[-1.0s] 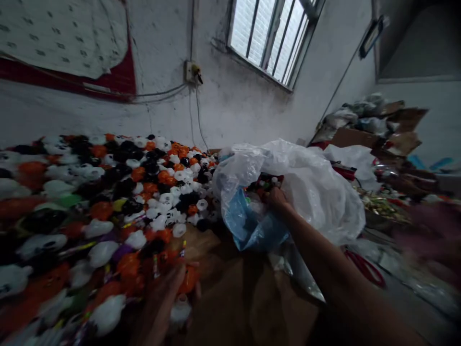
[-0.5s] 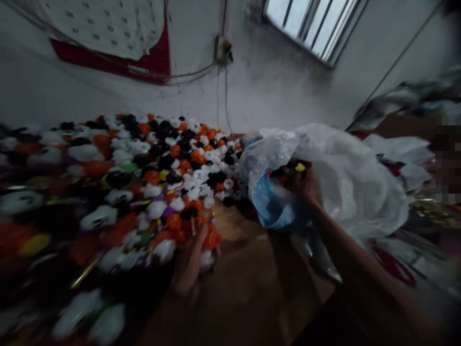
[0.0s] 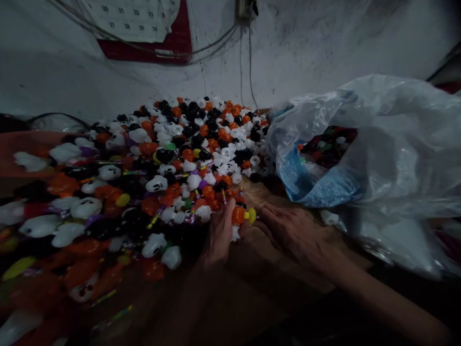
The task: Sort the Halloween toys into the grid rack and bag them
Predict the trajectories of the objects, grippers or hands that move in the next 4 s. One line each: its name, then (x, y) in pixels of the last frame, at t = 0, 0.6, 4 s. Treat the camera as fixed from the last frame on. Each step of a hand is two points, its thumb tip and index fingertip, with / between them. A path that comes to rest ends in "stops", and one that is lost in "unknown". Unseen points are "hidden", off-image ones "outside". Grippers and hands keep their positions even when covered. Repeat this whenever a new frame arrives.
yellow-ended toy stick: (250, 215) (253, 225) hidden
orange and white toy heads: (237, 222) (243, 220) (215, 216)
left hand: (234, 199)/(240, 218) (243, 210)/(248, 220) unknown
right hand: (257, 222)/(255, 217) (256, 233)/(261, 242) (228, 222)/(225, 206)

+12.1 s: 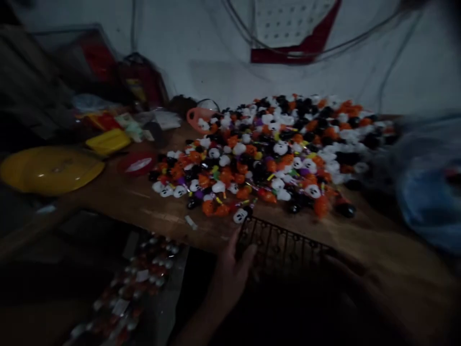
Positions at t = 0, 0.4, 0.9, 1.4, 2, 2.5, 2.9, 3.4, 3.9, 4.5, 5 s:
black grid rack: (285, 258) (239, 268) (265, 253) (261, 248) (265, 238) (264, 242) (265, 242) (260, 251) (262, 250) (268, 245) (262, 232)
white ghost stick toy: (240, 216) (240, 216) (265, 204) (263, 214) (238, 227) (233, 230) (227, 232) (225, 231) (227, 233) (223, 232) (219, 228)
orange pumpkin stick toy: hidden hidden hidden hidden hidden hidden (225, 210) (225, 210) (225, 210) (266, 209) (274, 199)
left hand: (249, 244)/(240, 224) (202, 258)/(200, 245) (232, 234)/(227, 219) (232, 249)/(229, 236) (232, 245)/(226, 235) (227, 243)/(228, 240) (224, 243)/(227, 241) (231, 242)/(224, 236) (228, 242)/(227, 232) (230, 239)/(227, 231) (228, 235)/(224, 228)
right hand: (342, 263)/(330, 261) (257, 210)/(244, 205) (259, 223)/(257, 213) (254, 228)/(255, 229) (230, 239)/(230, 236) (228, 241)/(227, 236) (226, 240)/(220, 239) (241, 212)/(231, 205) (244, 207)/(240, 205) (262, 221)/(261, 223) (265, 217)/(261, 218)

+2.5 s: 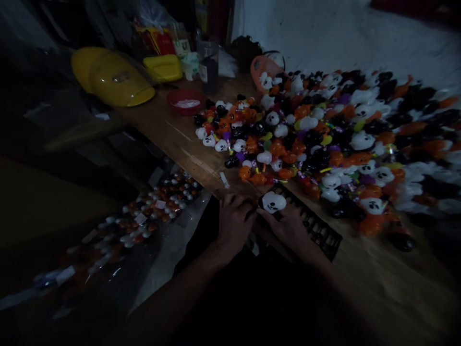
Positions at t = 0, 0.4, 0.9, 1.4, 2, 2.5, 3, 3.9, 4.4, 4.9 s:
black grid rack: (299, 227) (298, 227) (289, 233) (290, 233) (299, 231) (295, 216) (293, 218) (296, 216) stops
white ghost stick toy: (273, 202) (266, 201) (260, 200) (260, 201) (258, 199) (254, 194) (258, 192) (261, 189) (264, 188) (266, 189)
orange pumpkin stick toy: hidden (255, 180) (255, 180) (255, 180) (303, 198) (322, 190) (321, 200) (283, 198) (285, 202) (279, 207)
left hand: (256, 211)/(257, 209) (253, 210)/(256, 209) (262, 212)/(255, 203) (257, 210)/(259, 201) (261, 209)/(260, 200) (260, 204)/(256, 196) (262, 203)/(258, 195) (257, 201)/(257, 195) (258, 201)/(256, 196) (261, 199)/(255, 198)
right hand: (260, 210)/(260, 204) (259, 208)/(254, 204) (283, 188)/(275, 177) (285, 185)/(280, 182) (306, 206)/(302, 208) (318, 205)/(308, 204) (308, 214)/(297, 211) (276, 209)/(273, 206) stops

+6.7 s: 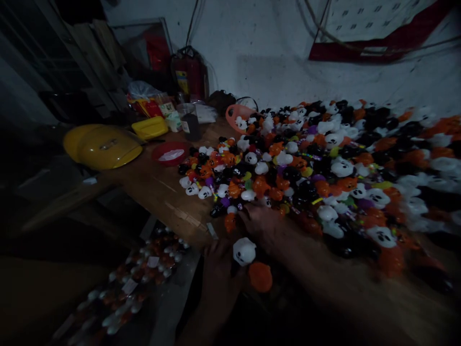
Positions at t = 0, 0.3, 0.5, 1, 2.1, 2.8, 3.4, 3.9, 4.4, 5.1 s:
black grid rack: (288, 284) (297, 284) (296, 288) (301, 282) (294, 274) (296, 277) stops
orange pumpkin stick toy: hidden hidden hidden (288, 209) (255, 231) stops
white ghost stick toy: hidden hidden hidden hidden hidden hidden hidden (264, 172) (276, 215) (276, 220)
orange and black stick toy: (230, 223) (230, 223) (230, 223) (230, 223) (230, 223) (230, 223) (226, 217) (223, 212) (217, 213) (209, 214)
left hand: (241, 258)/(243, 251) (239, 252)/(240, 238) (240, 254)/(243, 243) (247, 254)/(247, 241) (242, 263)/(242, 250) (240, 265)/(243, 247) (236, 219)/(221, 196) (231, 207)/(222, 191) unknown
right hand: (241, 211)/(243, 214) (260, 219)/(257, 218) (280, 233)/(276, 226) (290, 238)/(281, 240) (258, 248)/(260, 256) (264, 249)/(254, 244) (261, 195)/(262, 193) (266, 184)/(269, 183) (270, 229)/(266, 229) (267, 231)/(266, 234)

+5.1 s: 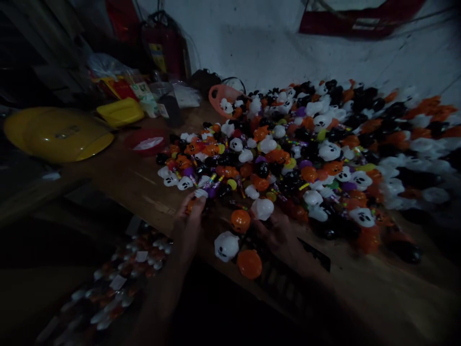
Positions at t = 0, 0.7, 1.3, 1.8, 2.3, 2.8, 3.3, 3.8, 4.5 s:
white ghost stick toy: (262, 209) (254, 208) (253, 208) (253, 210) (243, 209) (250, 207) (255, 205) stops
orange and black stick toy: (191, 206) (195, 206) (195, 207) (188, 205) (200, 213) (206, 205) (231, 177) (227, 182) (219, 195)
purple-ended stick toy: hidden hidden hidden hidden hidden hidden (255, 180) (290, 198) (278, 199)
left hand: (203, 196)/(199, 190) (208, 199)/(202, 192) (209, 199)/(202, 193) (200, 198)/(199, 194) (201, 196)/(205, 189) (210, 188)/(220, 190) (242, 163)/(248, 167) (235, 170)/(234, 174) (229, 181)/(231, 177)
right hand: (253, 220)/(252, 223) (249, 221)/(247, 211) (249, 221)/(246, 221) (253, 219)/(249, 224) (247, 224)/(239, 226) (257, 220)/(245, 213) (269, 183)/(259, 173) (288, 207)/(278, 207) (271, 209)/(268, 207)

